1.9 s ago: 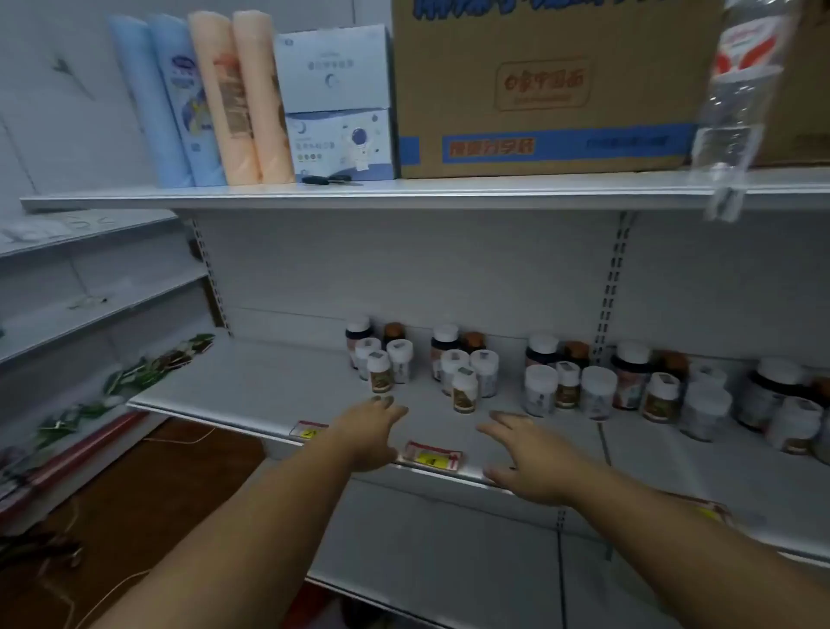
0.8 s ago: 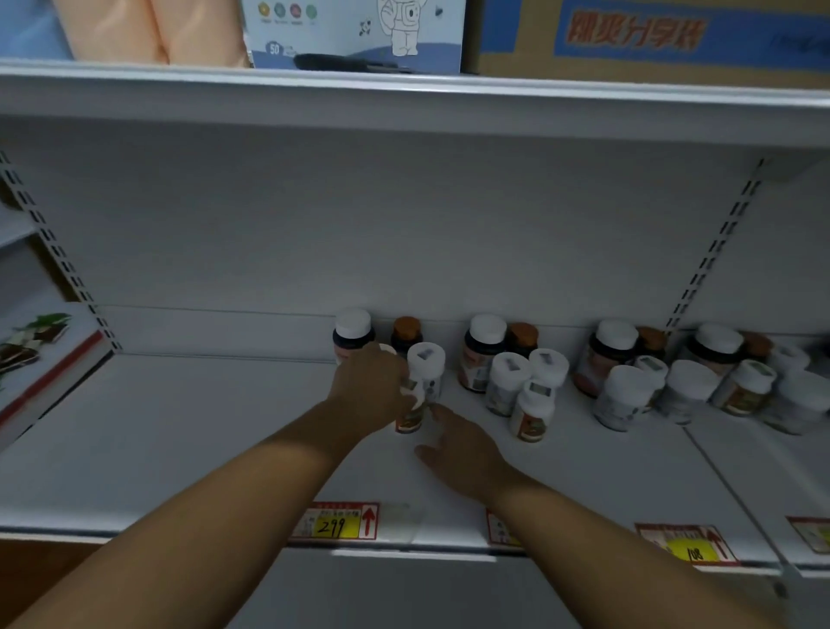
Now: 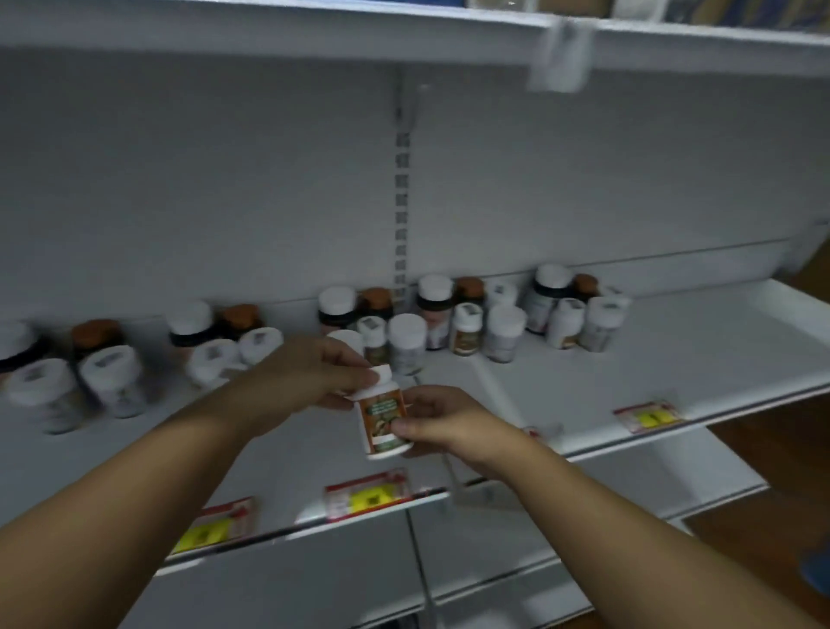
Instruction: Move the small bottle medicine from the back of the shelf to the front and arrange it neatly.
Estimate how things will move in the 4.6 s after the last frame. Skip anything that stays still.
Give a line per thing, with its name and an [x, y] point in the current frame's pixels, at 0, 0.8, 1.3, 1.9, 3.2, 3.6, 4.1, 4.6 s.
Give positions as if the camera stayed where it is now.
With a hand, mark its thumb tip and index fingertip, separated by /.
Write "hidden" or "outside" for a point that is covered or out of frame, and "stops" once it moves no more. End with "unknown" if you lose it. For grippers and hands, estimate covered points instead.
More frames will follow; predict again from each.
small white bottle with orange label: [381, 415] [493, 406] stops
white bottle with tan-striped label: [503, 332] [503, 332] [510, 330] [358, 368] hidden [171, 471] stops
small white bottle with orange label: [248, 395] [248, 395] [248, 395] [248, 395] [247, 395] [391, 358] [560, 347] [524, 393]
left hand: [384, 376]/[379, 372] [508, 403]/[505, 380] [482, 369]/[465, 345] [389, 396]/[370, 368] [178, 445]/[150, 374] [386, 383]/[380, 359] [529, 338]/[516, 313] [493, 372]/[479, 367]
right hand: [395, 426]/[388, 406] [501, 431]/[492, 403] [508, 321]/[515, 305] [367, 347]/[372, 333] [239, 383]/[252, 372] [385, 323]/[396, 319] [558, 334]/[566, 312] [525, 385]/[519, 367]

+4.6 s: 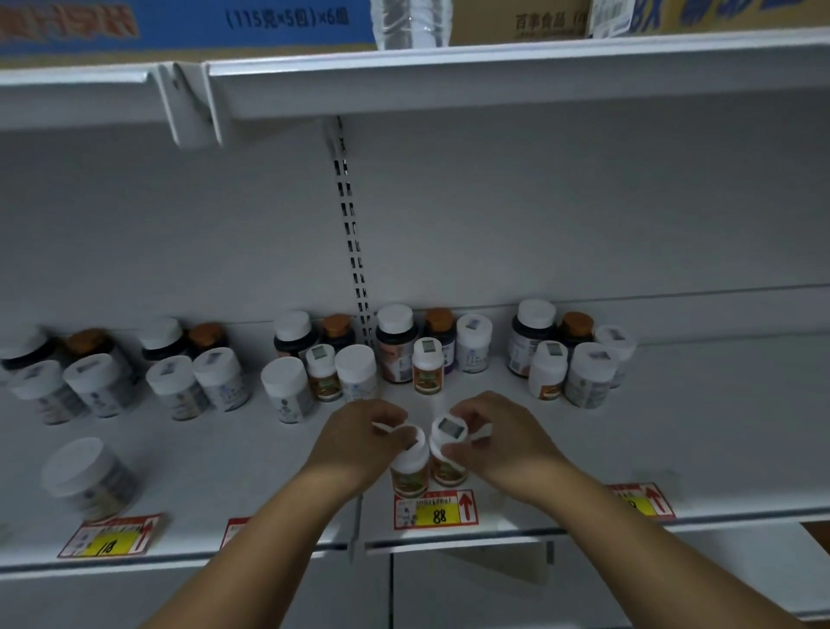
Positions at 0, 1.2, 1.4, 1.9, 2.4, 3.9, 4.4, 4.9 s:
small white bottle with orange label: [428, 366] [409, 384] [412, 406] [412, 415] stops
white bottle with dark-striped label: [473, 342] [473, 342] [473, 342] [470, 343] [477, 326] [219, 473] [219, 473] [228, 474]
white bottle with dark-striped label: [288, 389] [288, 389] [288, 389] [288, 389] [288, 389] [283, 391] [268, 385] [291, 451]
left hand: [412, 422]/[406, 412] [386, 372]/[397, 383] [397, 383]/[405, 399] [393, 397]/[393, 421] [352, 379]/[361, 376] [172, 480]/[180, 430] [250, 386]/[244, 359] [239, 433]/[243, 415]
right hand: [438, 444]/[445, 420] [406, 363]/[405, 356] [400, 404]/[407, 393] [467, 337]/[475, 318] [469, 292]/[494, 302] [280, 386]/[276, 358] [294, 361]/[269, 331] [286, 457]/[279, 421]

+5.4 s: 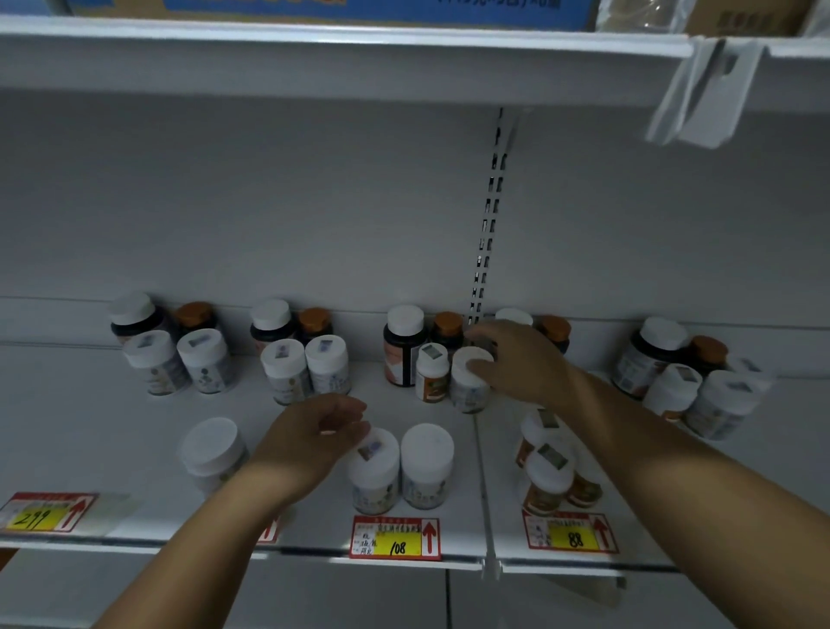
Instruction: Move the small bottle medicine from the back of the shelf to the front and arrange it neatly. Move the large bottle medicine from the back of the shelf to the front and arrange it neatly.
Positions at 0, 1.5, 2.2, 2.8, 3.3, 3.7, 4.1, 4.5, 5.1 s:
white bottle with tan-striped label: [471, 379] [262, 455] stops
small white bottle with orange label: [432, 372] [432, 372] [434, 364] [614, 359] [583, 417] [589, 424] stops
purple bottle with orange cap: [552, 335] [552, 335] [552, 335] [552, 335] [552, 335] [549, 351] [674, 359] [773, 468] [745, 483]
left hand: [366, 421]/[369, 409] [199, 432]/[196, 411] [334, 387]/[340, 366] [551, 365]/[554, 357] [546, 408]/[536, 386] [532, 398]/[530, 375] [682, 375]/[648, 313] [789, 499]/[778, 461] [703, 404]/[696, 370]
right hand: [466, 358]/[464, 333] [231, 468]/[257, 420] [428, 341]/[445, 354] [611, 337]/[631, 343] [564, 421]/[606, 414] [549, 337]/[562, 331] [691, 309]/[686, 314] [797, 442]/[819, 437] [651, 349]/[648, 330]

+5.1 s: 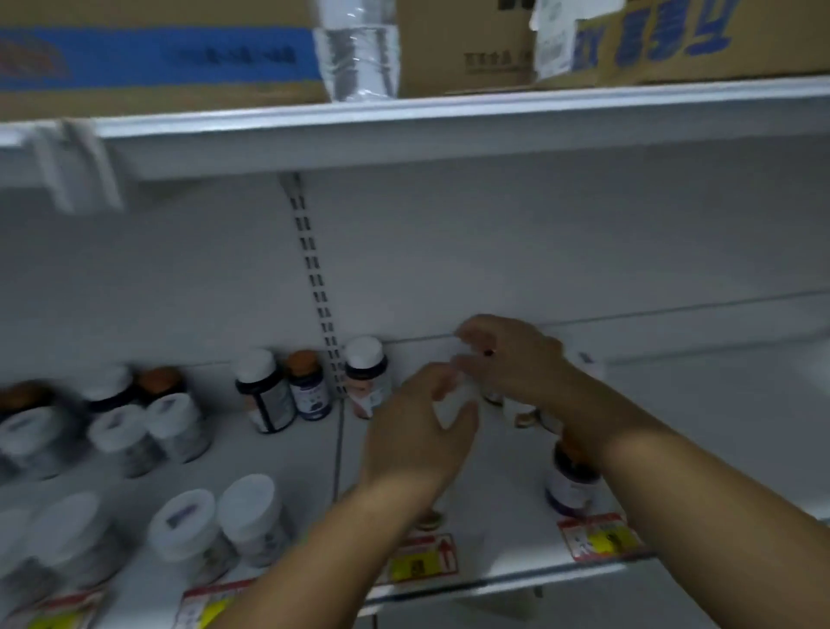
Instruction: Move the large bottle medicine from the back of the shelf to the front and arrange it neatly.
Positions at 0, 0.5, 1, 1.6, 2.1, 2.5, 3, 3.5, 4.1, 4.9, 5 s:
large dark bottle with white cap and pink label: [367, 376] [341, 368] outside outside stops
white bottle with dark-striped label: [39, 441] [39, 441] [39, 441] [39, 441] [41, 445] outside [196, 421] [215, 463] [221, 472] [229, 484] [230, 486]
left hand: [481, 408]/[473, 376] [262, 405]/[248, 362] outside outside outside outside [137, 436]/[149, 404] [150, 423]/[140, 433] outside outside outside
right hand: [454, 359]/[455, 341] [326, 332]/[346, 324] outside outside outside/[6, 420] outside [125, 395]/[127, 387] [176, 480]/[181, 457] outside outside outside

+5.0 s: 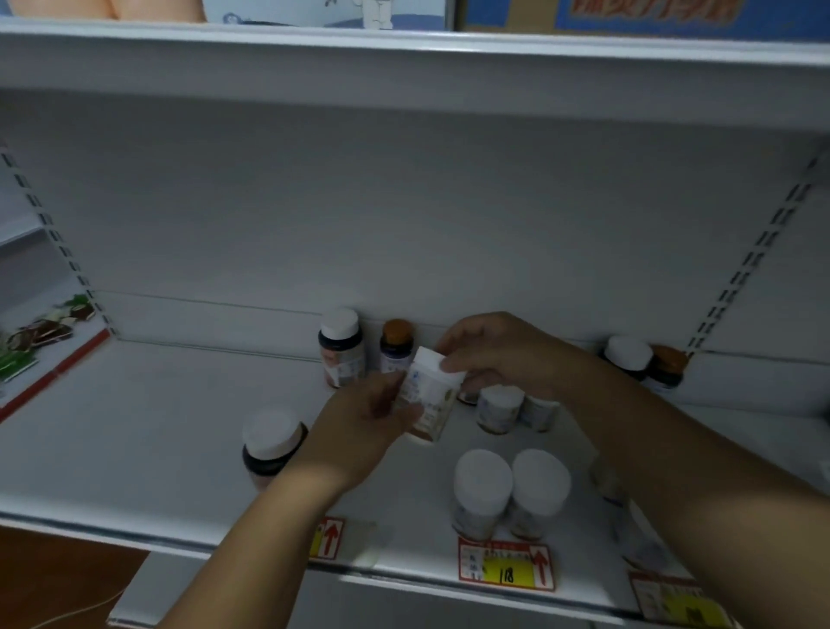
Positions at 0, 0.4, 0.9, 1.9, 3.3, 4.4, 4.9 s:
white bottle with tan-striped label: [428, 394] [478, 417] [486, 433] stops
white bottle with tan-striped label: [499, 407] [500, 401] [502, 393] [553, 368] hidden hidden [530, 436]
white bottle with dark-striped label: [538, 412] [538, 412] [538, 412] [538, 412] [663, 401] hidden hidden
purple bottle with orange cap: [397, 346] [397, 346] [397, 346] [397, 346] [397, 346] [397, 355] [517, 384]
left hand: [426, 402]/[439, 377] [468, 416]/[486, 417] [472, 420]/[483, 430] [548, 367]/[552, 345] [682, 438]/[687, 400] [409, 432]/[419, 431] [508, 378]/[499, 337]
right hand: [438, 364]/[435, 353] [465, 416]/[472, 399] [508, 380]/[504, 370] [585, 328]/[578, 334] [720, 359]/[709, 376] [396, 330]/[409, 339] [513, 329]/[513, 321]

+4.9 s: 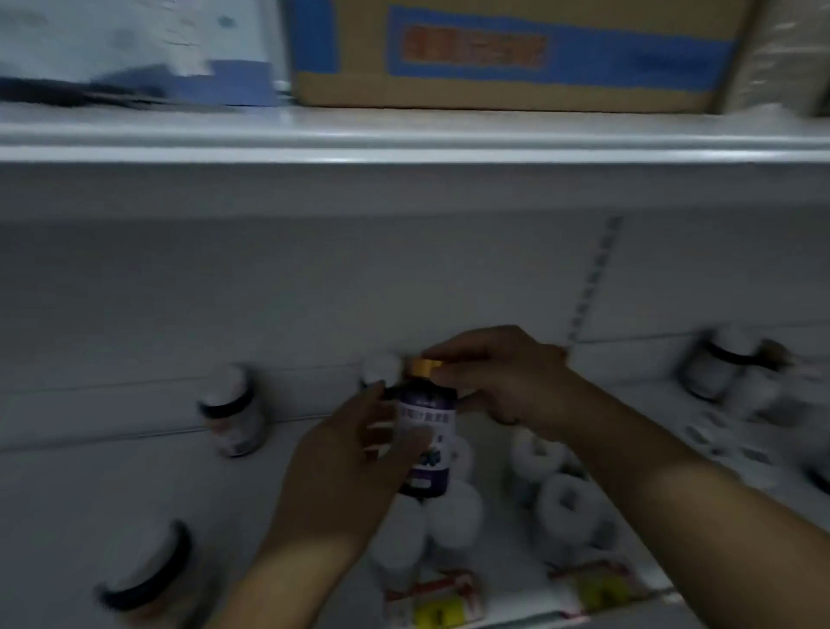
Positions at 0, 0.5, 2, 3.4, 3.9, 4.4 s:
purple bottle with orange cap: [424, 428] outside outside stops
white bottle with tan-striped label: hidden hidden outside [409, 421] [405, 437] hidden
left hand: [412, 426]/[395, 387] outside outside [390, 417]/[390, 427] unknown
right hand: [411, 372]/[409, 365] outside [827, 405]/[808, 377] [397, 426]/[399, 408] [449, 410]/[443, 397] [729, 373]/[707, 354]

